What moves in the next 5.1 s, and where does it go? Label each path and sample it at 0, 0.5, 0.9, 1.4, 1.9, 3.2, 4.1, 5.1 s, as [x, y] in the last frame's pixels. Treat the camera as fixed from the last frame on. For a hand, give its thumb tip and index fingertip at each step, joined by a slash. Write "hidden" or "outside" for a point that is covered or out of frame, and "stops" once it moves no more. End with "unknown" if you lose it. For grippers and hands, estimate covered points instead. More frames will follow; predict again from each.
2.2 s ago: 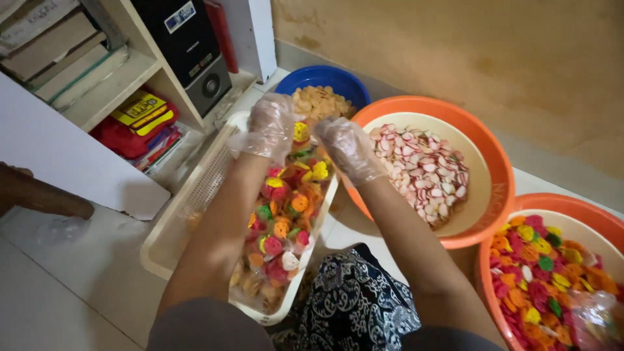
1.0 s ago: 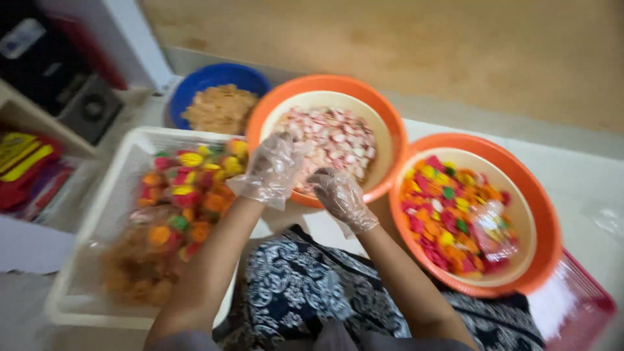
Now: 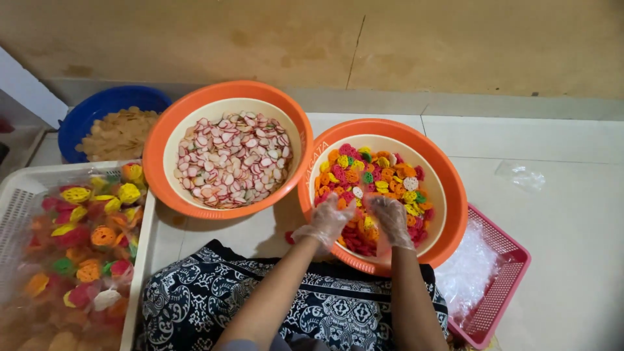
clear plastic snack bag: [365, 216] [366, 206] [357, 201] [356, 201] [349, 203] [343, 206] stops
left hand: [354, 212]/[346, 208] [344, 200]/[346, 199] [356, 195]/[349, 193] [347, 176]/[351, 184] [317, 193]/[333, 188] [328, 189]/[330, 191] [335, 195]/[337, 199] [336, 192]/[328, 204]
right hand: [372, 203]/[370, 202] [376, 197]/[381, 179] [367, 208]/[373, 195] [354, 205]/[360, 202] [354, 207]/[356, 201] [373, 216]/[374, 215] [367, 198]/[369, 192] [377, 223]/[376, 220]

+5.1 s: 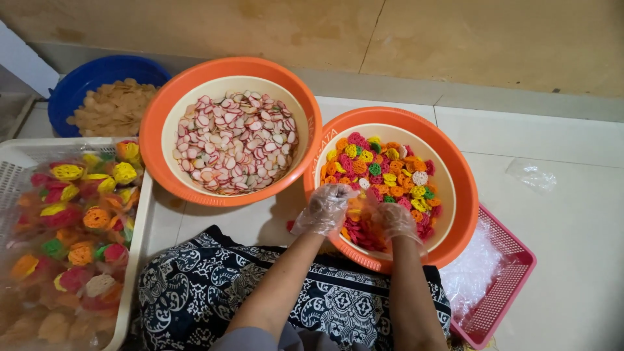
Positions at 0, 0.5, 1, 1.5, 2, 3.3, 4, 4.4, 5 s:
clear plastic snack bag: [359, 205] [359, 210] [357, 191] [352, 193] [350, 194] [346, 196] [345, 191] [349, 192] [345, 196]
left hand: [346, 185]/[338, 198] [351, 189]/[353, 195] [333, 179]/[332, 177] [329, 177]/[339, 179] [331, 179]/[344, 182] [329, 178]/[339, 190] [332, 184]/[339, 187] [333, 190]/[335, 195] [332, 184]/[342, 191]
right hand: [382, 217]/[382, 213] [360, 201]/[362, 197] [382, 188]/[380, 188] [388, 195]/[387, 205] [364, 215]/[370, 215] [356, 211]/[358, 208] [380, 190]/[380, 189] [364, 182]/[367, 177] [359, 193]/[359, 183]

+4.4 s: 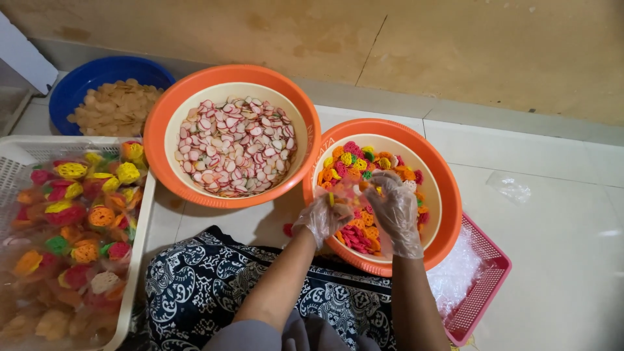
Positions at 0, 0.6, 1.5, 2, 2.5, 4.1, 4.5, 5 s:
left hand: [333, 194]/[335, 199] [333, 188]/[343, 195] [326, 181]/[344, 188] [322, 186]/[339, 193] [324, 189]/[344, 194] [329, 184]/[343, 191] [330, 186]/[343, 188] [338, 194]/[347, 189]
right hand: [366, 187]/[368, 183] [361, 197]/[361, 188] [348, 217]/[353, 217] [345, 221]/[347, 221] [382, 197]/[380, 192] [362, 207]/[359, 201] [360, 214]/[361, 214] [370, 200]/[371, 192]

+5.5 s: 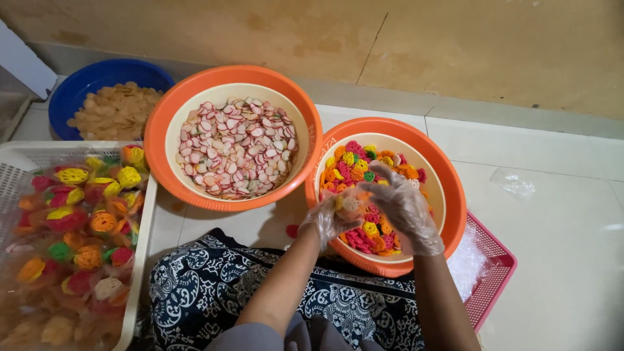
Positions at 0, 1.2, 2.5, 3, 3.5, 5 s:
left hand: [338, 196]/[349, 195] [338, 189]/[348, 192] [342, 191]/[349, 195] [339, 191]/[349, 194] [342, 196]/[343, 204] [329, 187]/[344, 198]
right hand: [368, 195]/[358, 184] [368, 225]/[360, 211] [364, 229]/[365, 225] [382, 200]/[383, 197] [372, 187]/[368, 179] [362, 186]/[360, 180]

